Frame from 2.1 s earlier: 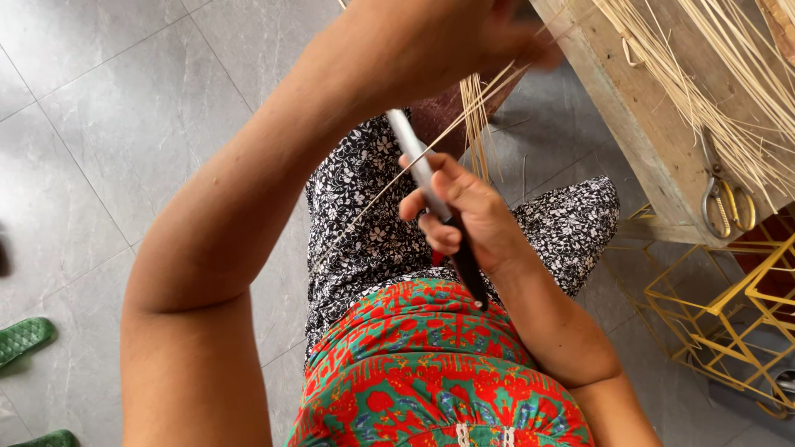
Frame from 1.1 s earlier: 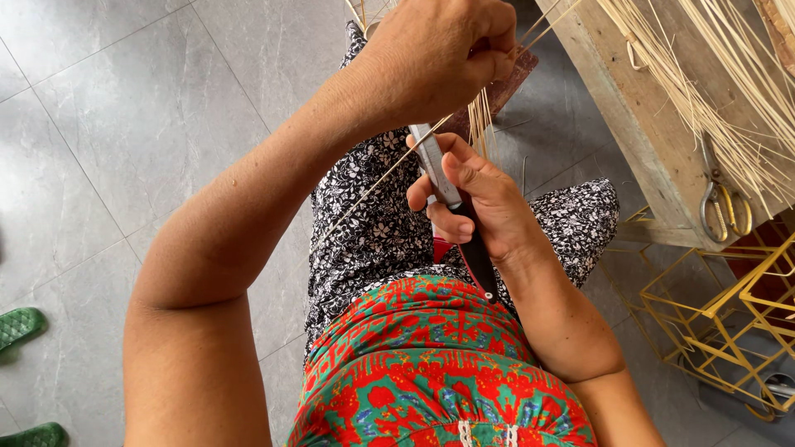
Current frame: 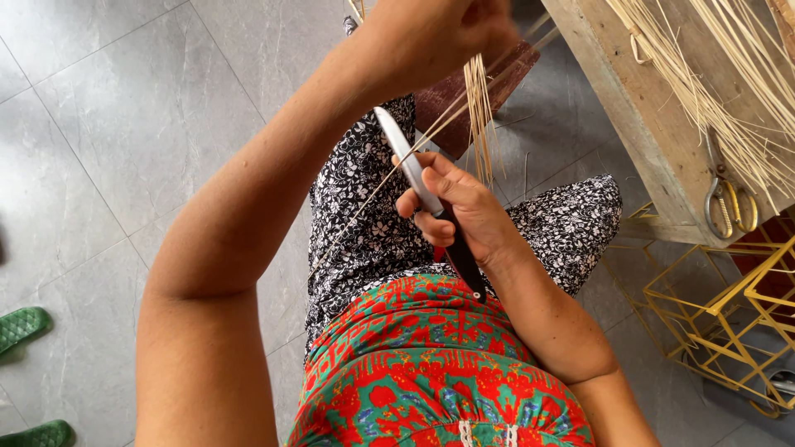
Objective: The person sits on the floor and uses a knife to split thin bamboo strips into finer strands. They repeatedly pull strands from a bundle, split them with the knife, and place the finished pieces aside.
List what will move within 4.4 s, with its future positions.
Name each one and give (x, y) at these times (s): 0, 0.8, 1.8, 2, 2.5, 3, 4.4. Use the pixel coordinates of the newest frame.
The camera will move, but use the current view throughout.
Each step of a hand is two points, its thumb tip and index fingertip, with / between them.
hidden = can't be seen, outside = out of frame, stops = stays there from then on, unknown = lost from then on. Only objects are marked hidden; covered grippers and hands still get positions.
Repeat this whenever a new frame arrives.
black-handled knife: (434, 205) (449, 213) (459, 199) (460, 199) (466, 200) (471, 207) (459, 190)
thin bamboo strip: (429, 132) (454, 128) (454, 133) (453, 133) (453, 134) (468, 141) (455, 140)
left hand: (502, 25)/(491, 15) (453, 123)/(450, 125) (461, 109)/(469, 97) (464, 102)/(472, 90) (462, 123)/(460, 112) (467, 165)/(469, 150) (436, 147)/(430, 141)
right hand: (429, 168)/(406, 163) (446, 166)/(424, 153) (466, 157)/(432, 153) (466, 155)/(435, 152) (473, 152)/(445, 143) (465, 159)/(444, 146) (468, 160)/(448, 153)

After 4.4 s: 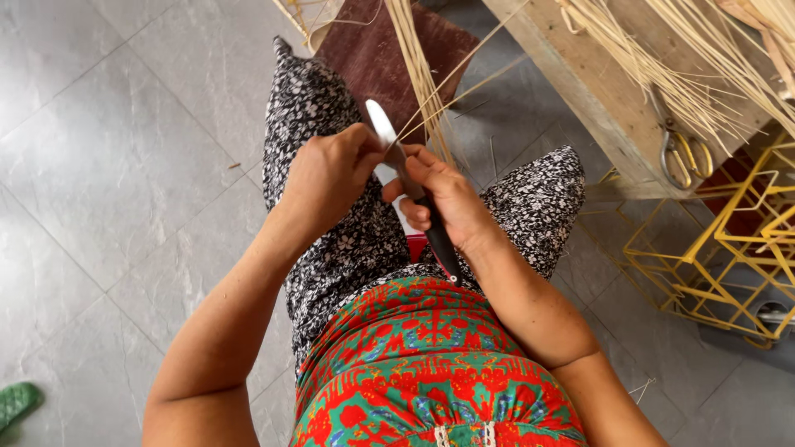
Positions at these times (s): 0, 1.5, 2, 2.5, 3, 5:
black-handled knife: (412, 189) (406, 187) (404, 184) (417, 183) (421, 217) hidden
thin bamboo strip: (397, 140) (387, 135) (373, 133) (400, 135) (378, 113) (354, 32)
left hand: (379, 151)/(373, 146) (383, 144)/(376, 152) (372, 138)/(370, 151) (398, 148)/(397, 153) (410, 135)/(404, 129) (349, 24)/(381, 20)
right hand: (415, 158)/(395, 154) (406, 159)/(387, 149) (398, 160)/(379, 149) (409, 151)/(394, 144) (394, 176)/(374, 166) outside

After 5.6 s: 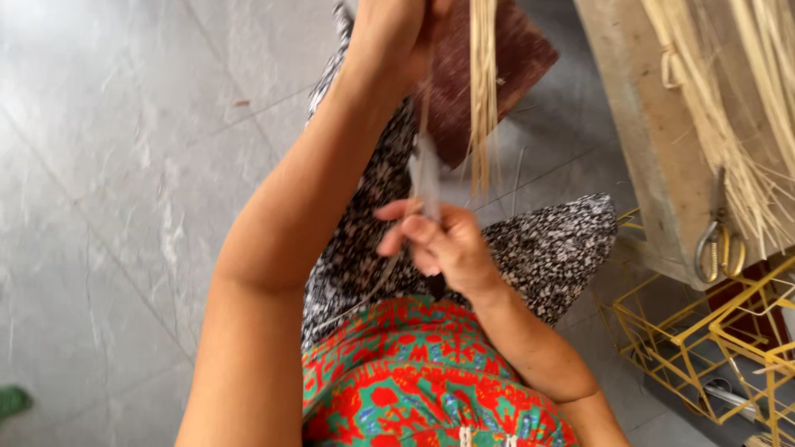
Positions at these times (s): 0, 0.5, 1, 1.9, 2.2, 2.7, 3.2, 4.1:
black-handled knife: (427, 209) (540, 235) (605, 280) (659, 173) (751, 181) (601, 219) (477, 273) (564, 355)
thin bamboo strip: (425, 112) (421, 135) (334, 23) (534, 150) (588, 156) (433, 202) (395, 177) (365, 259)
right hand: (411, 220)/(389, 218) (510, 242)/(504, 244) (589, 220)/(591, 206) (716, 165)/(638, 161) outside/(770, 151) (626, 237)/(573, 198) (456, 284)/(450, 291) (596, 381)/(575, 285)

